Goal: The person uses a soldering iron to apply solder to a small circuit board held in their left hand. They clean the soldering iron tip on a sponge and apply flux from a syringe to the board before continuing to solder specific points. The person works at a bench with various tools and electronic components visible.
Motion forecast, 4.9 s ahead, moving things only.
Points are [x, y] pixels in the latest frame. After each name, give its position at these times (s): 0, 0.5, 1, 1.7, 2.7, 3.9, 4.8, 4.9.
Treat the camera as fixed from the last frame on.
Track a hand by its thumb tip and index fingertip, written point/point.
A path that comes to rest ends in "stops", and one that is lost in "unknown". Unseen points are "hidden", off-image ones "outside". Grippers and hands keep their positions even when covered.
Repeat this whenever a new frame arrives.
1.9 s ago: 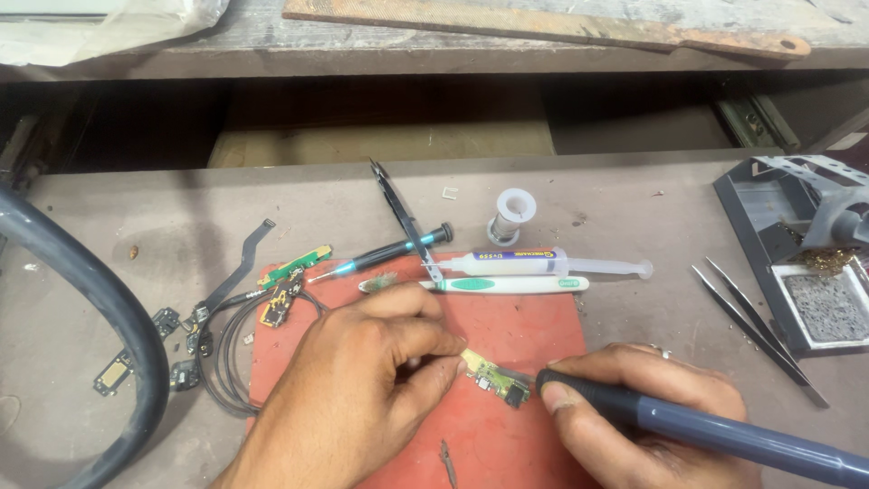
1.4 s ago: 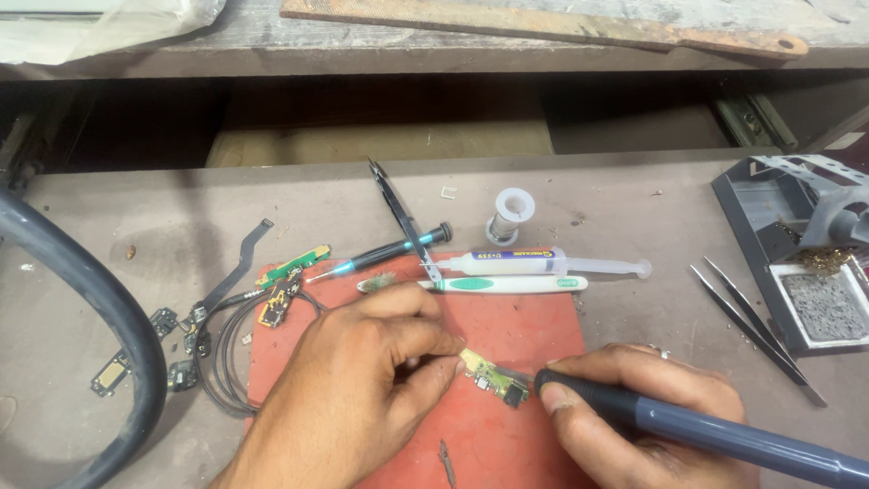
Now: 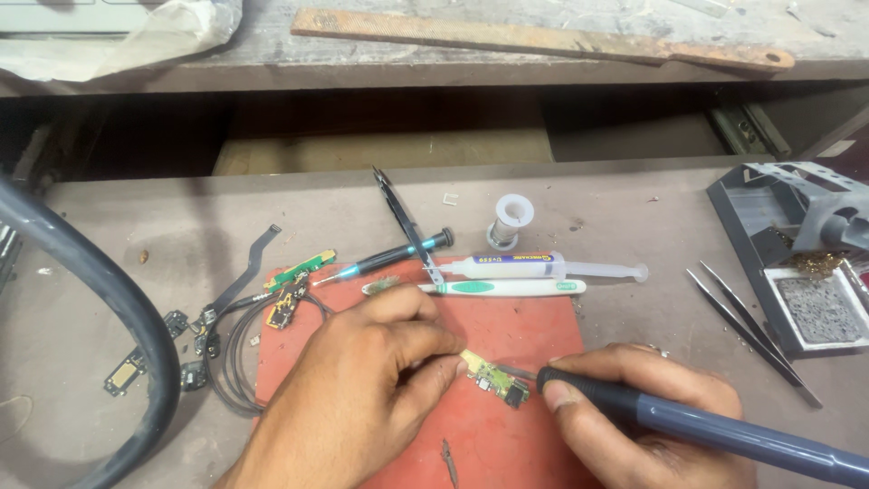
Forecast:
blue-handled soldering iron: [680, 425] [702, 412] [674, 401] [507, 254] [569, 156] [564, 151] [573, 159] [583, 154]
left hand: [450, 368]/[459, 348] [443, 348]/[455, 321] [232, 367]/[246, 318] outside unknown
right hand: [561, 402]/[563, 380] [566, 377]/[573, 344] [499, 351]/[507, 301] [313, 238]/[330, 190] [312, 120]/[320, 91] [307, 115]/[323, 91] [317, 119]/[331, 89] [315, 106]/[329, 73]

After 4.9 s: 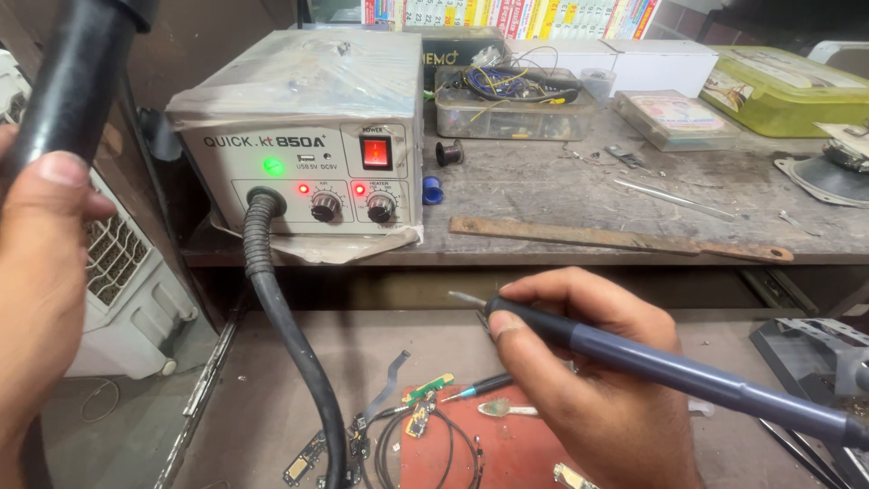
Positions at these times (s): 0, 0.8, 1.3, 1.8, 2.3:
blue-handled soldering iron: [645, 361] [860, 294] outside outside outside
black hot air gun: [71, 88] [356, 126] [452, 230] [474, 329] [458, 351]
left hand: [71, 162]/[69, 149] [278, 269]/[238, 187] [364, 337]/[352, 250] [340, 357]/[404, 296] [346, 384]/[400, 312]
right hand: [502, 323]/[506, 304] [644, 231]/[627, 221] [723, 272]/[703, 256] [782, 313]/[767, 298] [793, 299]/[784, 277]

